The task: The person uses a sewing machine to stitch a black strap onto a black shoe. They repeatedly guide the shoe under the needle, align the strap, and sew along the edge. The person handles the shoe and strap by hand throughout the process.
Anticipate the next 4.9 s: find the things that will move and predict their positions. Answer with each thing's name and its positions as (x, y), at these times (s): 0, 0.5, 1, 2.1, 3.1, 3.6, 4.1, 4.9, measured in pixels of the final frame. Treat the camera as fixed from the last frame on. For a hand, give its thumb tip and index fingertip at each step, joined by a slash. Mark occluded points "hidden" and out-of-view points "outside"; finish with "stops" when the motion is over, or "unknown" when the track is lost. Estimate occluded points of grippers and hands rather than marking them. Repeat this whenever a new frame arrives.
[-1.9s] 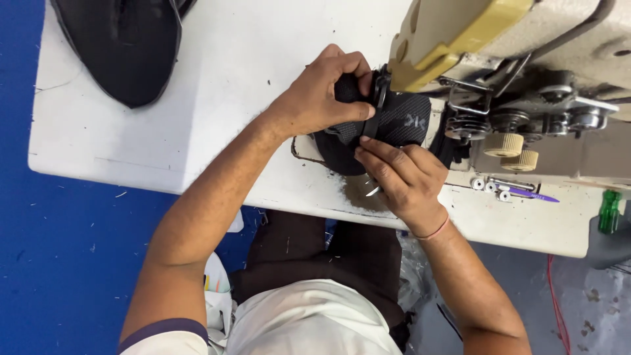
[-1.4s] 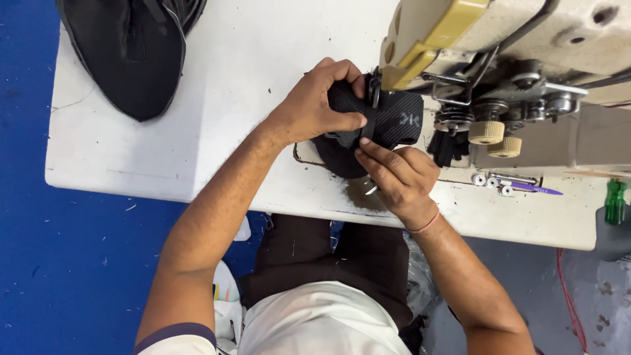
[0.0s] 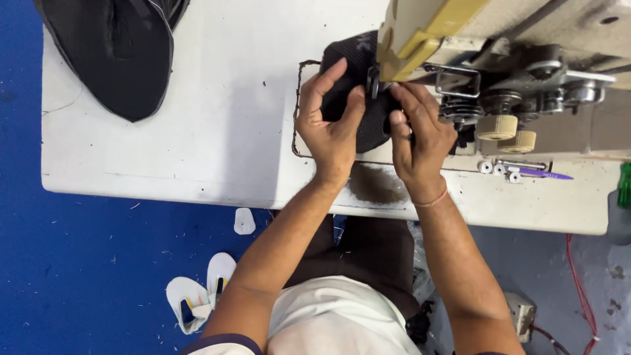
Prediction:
black shoe upper with strap: (357, 94) (353, 101) (357, 103) (342, 69) (317, 50) stops
black shoe upper with strap: (112, 54) (112, 54) (112, 54) (112, 54) (99, 27) (247, 177) (295, 199) (355, 269)
left hand: (360, 90)/(344, 68) (336, 52)/(364, 35) (351, 133)/(338, 101) (356, 103)/(347, 63) outside (276, 190)/(261, 190) (317, 210)/(306, 189) (359, 279)/(326, 231)
right hand: (394, 108)/(393, 88) (394, 111)/(392, 86) (385, 147)/(378, 118) (385, 119)/(377, 94) (427, 165)/(418, 147) (297, 218)/(299, 160) (342, 194)/(347, 177) (392, 270)/(374, 230)

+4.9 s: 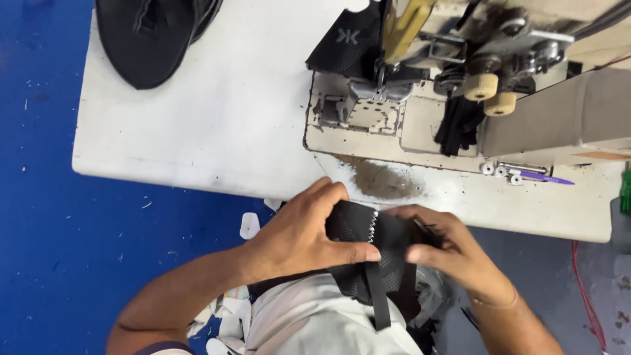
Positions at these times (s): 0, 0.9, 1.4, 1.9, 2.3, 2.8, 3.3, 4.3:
black shoe upper with strap: (373, 247) (361, 105) (363, 108) (363, 108) (377, 112) (374, 108) (363, 98) (357, 94)
small metal thread snips: hidden hidden hidden hidden (409, 160) (393, 180) (389, 153) (384, 154)
left hand: (375, 261)/(344, 217) (363, 113)/(327, 53) (379, 17)/(362, 13) unknown
right hand: (407, 256)/(389, 220) (409, 105)/(420, 83) (442, 104)/(433, 88) (459, 104)/(451, 83) (394, 148)/(394, 115) (380, 165)/(366, 145) (376, 138)/(364, 120) (377, 136)/(365, 116)

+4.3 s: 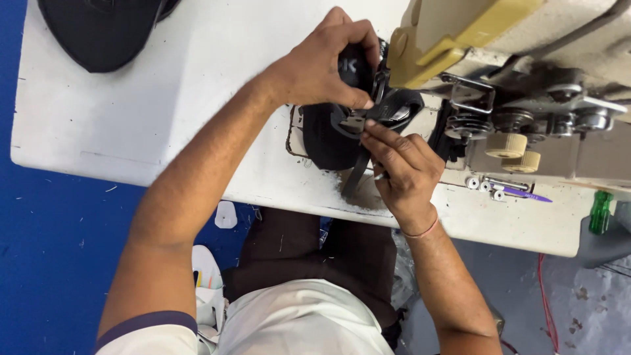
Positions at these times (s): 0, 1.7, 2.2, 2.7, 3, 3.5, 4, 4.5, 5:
black shoe upper with strap: (355, 110) (358, 116) (377, 121) (375, 140) (365, 140) (364, 109) (348, 73) (349, 90) (347, 121)
left hand: (365, 104)/(371, 64) (346, 74)/(348, 36) (377, 103)/(379, 57) (346, 147)/(342, 122) (346, 163)/(333, 128) (355, 132)/(340, 94) (374, 142)/(342, 100) (357, 102)/(341, 84) (344, 152)/(335, 145)
right hand: (372, 153)/(362, 133) (508, 176)/(517, 164) (594, 221)/(613, 229) unknown

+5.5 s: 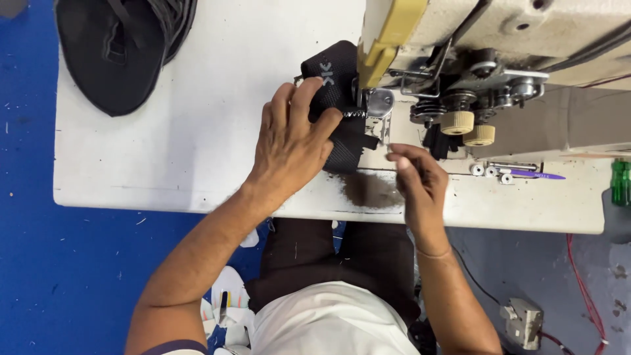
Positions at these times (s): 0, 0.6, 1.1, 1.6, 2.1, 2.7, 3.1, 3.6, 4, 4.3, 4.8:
black shoe upper with strap: (333, 106) (328, 112) (329, 113) (322, 97) (327, 93) (359, 137) (366, 130) (362, 127) (357, 128) (358, 126) (352, 108)
small metal thread snips: hidden hidden hidden hidden hidden hidden (391, 176) (380, 187) (370, 196) (360, 195) (359, 170)
left hand: (319, 133)/(330, 118) (311, 134)/(295, 115) (318, 120)/(295, 130) (316, 95)/(289, 102) (320, 96)/(295, 108) (324, 151)/(322, 137) (341, 132)/(342, 88) (341, 131)/(345, 119) (347, 127)/(341, 117) (356, 132)/(334, 117) (345, 113)/(335, 89)
right hand: (404, 159)/(397, 150) (371, 129)/(371, 129) (365, 121)/(384, 123) (406, 127)/(417, 120) outside (416, 118)/(406, 131) (381, 158)/(380, 138) (372, 163)/(357, 157) (362, 160)/(356, 163) (353, 156)/(349, 160) (351, 138)/(346, 135)

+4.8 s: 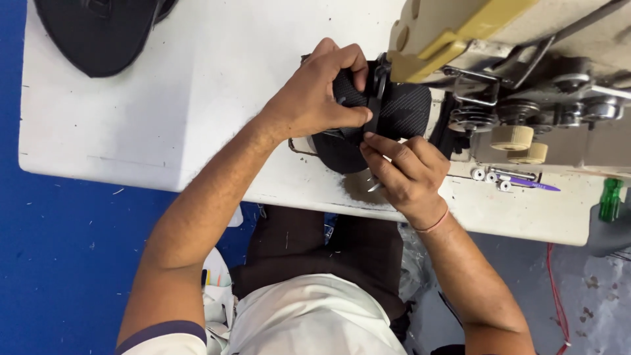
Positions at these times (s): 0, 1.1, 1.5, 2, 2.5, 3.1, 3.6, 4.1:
black shoe upper with strap: (373, 116) (368, 110) (368, 122) (381, 135) (376, 127) (364, 123) (336, 96) (372, 79)
left hand: (363, 119)/(356, 92) (371, 114)/(357, 114) (365, 105)/(344, 92) (360, 145)/(358, 114) (365, 148)/(357, 115) (357, 143)/(350, 109) (361, 125)/(354, 89) (371, 94)/(383, 63)
right hand: (368, 150)/(365, 147) (405, 137)/(399, 116) (409, 128)/(405, 110) (381, 175)/(386, 144) (392, 158)/(389, 136) (390, 162)/(385, 137) (399, 142)/(385, 113) (414, 141)/(409, 105)

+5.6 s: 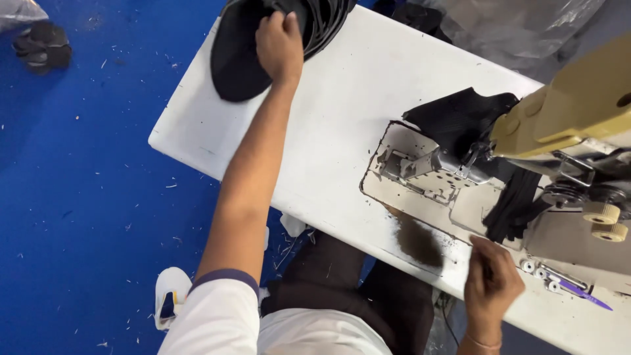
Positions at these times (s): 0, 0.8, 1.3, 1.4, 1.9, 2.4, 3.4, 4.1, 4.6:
black shoe upper with strap: (458, 120) (458, 120) (458, 120) (458, 120) (458, 120) (458, 120) (458, 120) (469, 104) hidden
black shoe upper with strap: (254, 47) (229, 157) (223, 211) (237, 217) (389, 231) (407, 307) (438, 193) (428, 186) (435, 194)
small metal thread snips: hidden hidden (316, 162) (334, 163) hidden hidden hidden hidden (453, 253)
left hand: (292, 14)/(286, 24) (272, 150)/(263, 155) (274, 230)/(265, 231) (275, 245)/(269, 237) (377, 253)/(388, 240) (411, 318)/(383, 274) (444, 203)/(434, 147) (478, 110)/(462, 98) (427, 196)/(438, 143)
right hand: (477, 249)/(477, 243) (409, 251)/(409, 239) (307, 169)/(310, 143) (322, 167)/(326, 145) (407, 252)/(415, 246) (434, 325)/(446, 277) (475, 201)/(485, 189) (484, 174)/(492, 150) (461, 244)/(459, 215)

